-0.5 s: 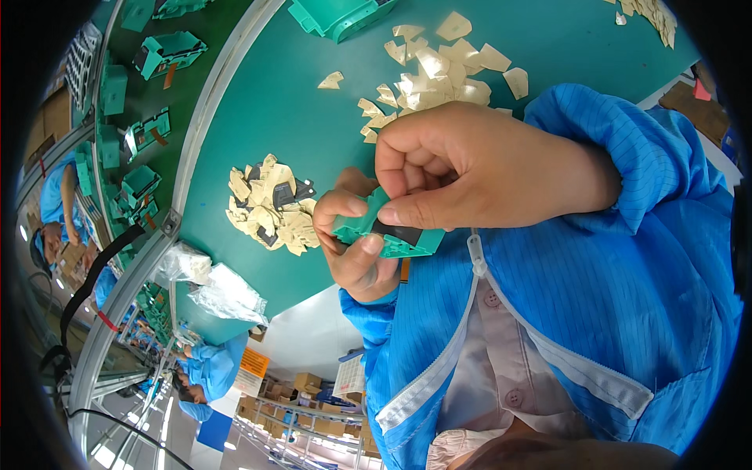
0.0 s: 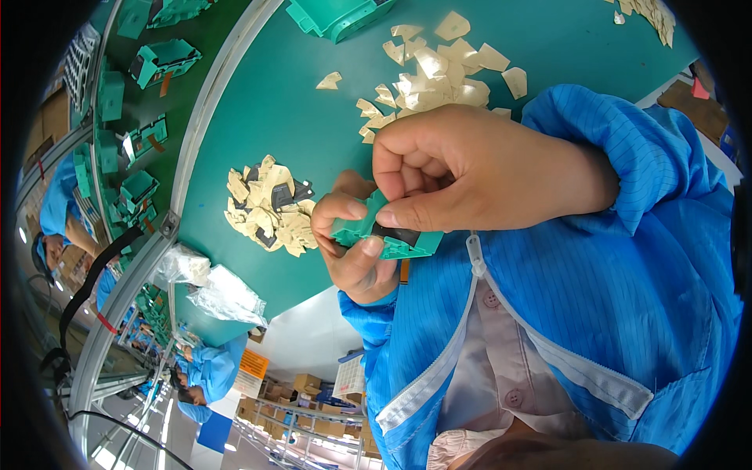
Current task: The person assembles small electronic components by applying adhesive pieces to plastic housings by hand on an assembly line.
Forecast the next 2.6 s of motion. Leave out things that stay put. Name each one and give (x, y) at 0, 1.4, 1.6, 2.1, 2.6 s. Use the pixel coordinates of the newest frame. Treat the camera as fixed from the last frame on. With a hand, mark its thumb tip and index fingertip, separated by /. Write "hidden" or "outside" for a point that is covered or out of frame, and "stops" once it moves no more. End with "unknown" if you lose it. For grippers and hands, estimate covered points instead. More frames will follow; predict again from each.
green plastic housing with black adhesive patch: (389, 233) (383, 238) (379, 244) (363, 258) (91, 61)
left hand: (374, 245)/(353, 205) (373, 248)/(348, 215) (361, 263)/(336, 229) (328, 287)/(301, 228) (259, 267)/(174, 228)
right hand: (390, 224)/(405, 206) (393, 221)/(399, 208) (389, 216)/(401, 198) (367, 238)/(396, 250) unknown

